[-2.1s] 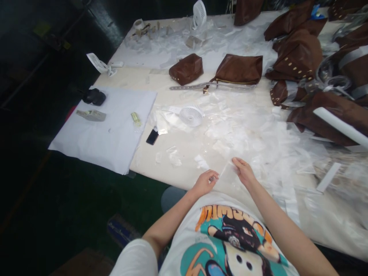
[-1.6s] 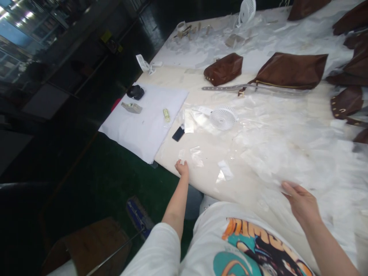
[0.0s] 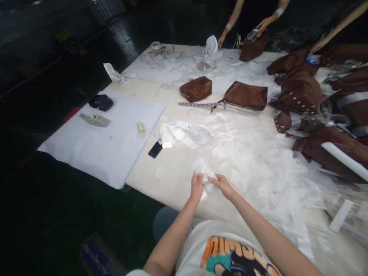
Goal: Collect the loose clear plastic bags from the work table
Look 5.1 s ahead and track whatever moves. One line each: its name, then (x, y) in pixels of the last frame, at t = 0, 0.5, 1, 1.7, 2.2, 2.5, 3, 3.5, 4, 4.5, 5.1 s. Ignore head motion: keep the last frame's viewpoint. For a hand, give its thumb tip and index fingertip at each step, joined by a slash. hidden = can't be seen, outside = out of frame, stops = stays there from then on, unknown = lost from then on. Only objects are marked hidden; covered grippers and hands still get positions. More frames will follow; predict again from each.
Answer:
bunch of clear plastic bags: (205, 179) (180, 139) hidden hidden hidden hidden hidden hidden hidden hidden hidden
bunch of clear plastic bags: hidden (207, 182) (206, 178) (198, 157) (201, 167) (210, 189) (197, 180) (179, 176) (154, 131) hidden hidden
left hand: (202, 174)/(204, 174) (184, 143)/(183, 141) (161, 165)/(153, 162) (170, 184)/(167, 184) (187, 220)/(184, 223) (182, 200)/(179, 203) (197, 180)/(197, 183) (183, 173)/(187, 179) (157, 134)/(157, 136) (162, 155)/(163, 153) (189, 177)/(189, 178)
right hand: (209, 178)/(206, 179) (213, 165)/(213, 163) (207, 186)/(210, 178) (201, 163)/(200, 159) (204, 166)/(203, 166) (206, 183)/(207, 183) (198, 178)/(198, 178) (183, 172)/(185, 174) (199, 179)/(200, 180) (209, 175)/(209, 177) (216, 152)/(215, 154)

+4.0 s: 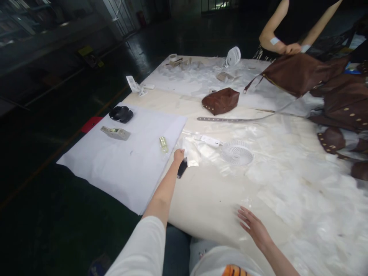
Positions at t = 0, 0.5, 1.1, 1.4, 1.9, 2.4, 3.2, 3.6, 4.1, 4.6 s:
bunch of clear plastic bags: hidden hidden (254, 176) (270, 206) (243, 203) (254, 198) (231, 197) (233, 199) (238, 197) (214, 204)
left hand: (184, 149)/(183, 150) (193, 175)/(192, 171) (234, 208)/(230, 206) (265, 195)/(272, 201) (241, 188)/(239, 183) (259, 196)/(254, 186) (228, 187)/(229, 185) (231, 190)/(232, 190) (237, 188)/(239, 189) (213, 195)/(215, 196)
right hand: (244, 209)/(241, 207) (256, 204)/(253, 204) (258, 173)/(256, 175) (278, 207)/(268, 207) (276, 204)/(276, 197) (312, 212)/(298, 203) (264, 189)/(262, 183) (264, 175)/(261, 176) (273, 193)/(267, 192) (234, 181)/(234, 174)

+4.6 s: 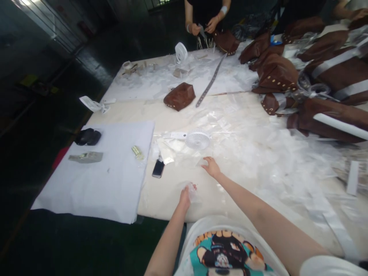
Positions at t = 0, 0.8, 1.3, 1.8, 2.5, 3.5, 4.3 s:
bunch of clear plastic bags: (191, 191) (187, 179) (187, 161) hidden hidden hidden hidden
bunch of clear plastic bags: hidden hidden hidden hidden hidden (218, 144) (224, 180)
left hand: (189, 184)/(191, 184) (184, 172)/(187, 172) (185, 157)/(185, 157) unknown
right hand: (203, 165)/(203, 159) (197, 167)/(191, 163) (196, 163)/(193, 156) (195, 162)/(191, 157) (194, 171)/(189, 165) (219, 147)/(219, 141) (237, 182)/(235, 183)

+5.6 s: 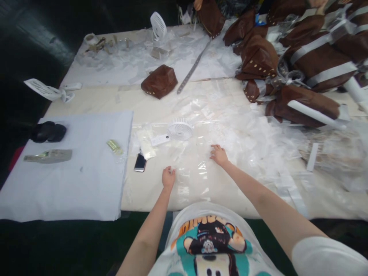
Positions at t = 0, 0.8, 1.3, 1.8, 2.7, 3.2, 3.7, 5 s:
black smartphone: (140, 163) (140, 163) (140, 163) (141, 166) (150, 163) (148, 160) stops
packet of gold hardware: (114, 146) (114, 146) (114, 146) (114, 146) (114, 146) (115, 147) (128, 145) (133, 142)
bunch of clear plastic bags: (174, 170) (183, 171) (136, 158) (136, 149) (136, 149) (136, 149) hidden hidden
left hand: (174, 169)/(172, 167) (178, 172)/(180, 172) (130, 159)/(130, 161) (145, 170)/(133, 168) (153, 171)/(145, 169) (119, 149)/(112, 148) (121, 147)/(115, 145) (181, 180)/(180, 176)
right hand: (212, 157)/(211, 156) (178, 172)/(179, 171) (178, 175)/(179, 170) (194, 182)/(196, 180) (196, 184)/(198, 184) (199, 184)/(200, 184) (197, 178)/(197, 180) (213, 149)/(211, 147)

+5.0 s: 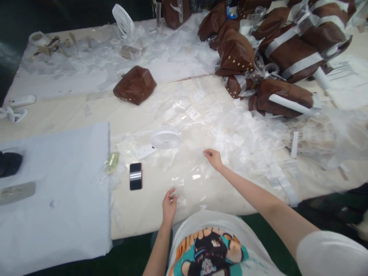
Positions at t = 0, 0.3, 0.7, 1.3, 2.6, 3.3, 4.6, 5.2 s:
bunch of clear plastic bags: (176, 195) (174, 194) (181, 183) (191, 155) hidden hidden hidden hidden
bunch of clear plastic bags: hidden hidden hidden hidden hidden (173, 195) (192, 185) (189, 187)
left hand: (176, 195)/(174, 190) (176, 194)/(170, 187) (183, 185)/(180, 177) (193, 154)/(194, 153) unknown
right hand: (205, 153)/(202, 152) (198, 148)/(199, 136) (204, 153)/(207, 156) (209, 137)/(211, 139) (214, 169)/(213, 167) (227, 162)/(228, 166) (196, 177)/(197, 177) (190, 182)/(192, 183)

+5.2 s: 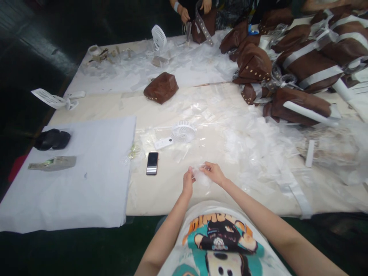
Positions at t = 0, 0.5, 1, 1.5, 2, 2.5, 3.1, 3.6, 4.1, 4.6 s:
bunch of clear plastic bags: (198, 174) (200, 171) (184, 167) (211, 168) (205, 174) (182, 180) (187, 184) (190, 184) (210, 182) (215, 181)
left hand: (189, 168)/(197, 170) (198, 164)/(200, 166) (182, 161)/(184, 163) (204, 159)/(211, 161) (196, 166)/(201, 162) (177, 178)/(180, 169) (183, 182)/(185, 173) (187, 181)/(188, 175) (208, 175)/(209, 175) (208, 172)/(215, 172)
right hand: (199, 170)/(201, 172) (197, 175)/(199, 172) (228, 153)/(225, 156) (210, 163)/(208, 153) (225, 176)/(221, 167) (255, 181)/(251, 180) (241, 164)/(241, 161) (236, 157)/(236, 159) (241, 168)/(234, 169) (221, 175)/(218, 173)

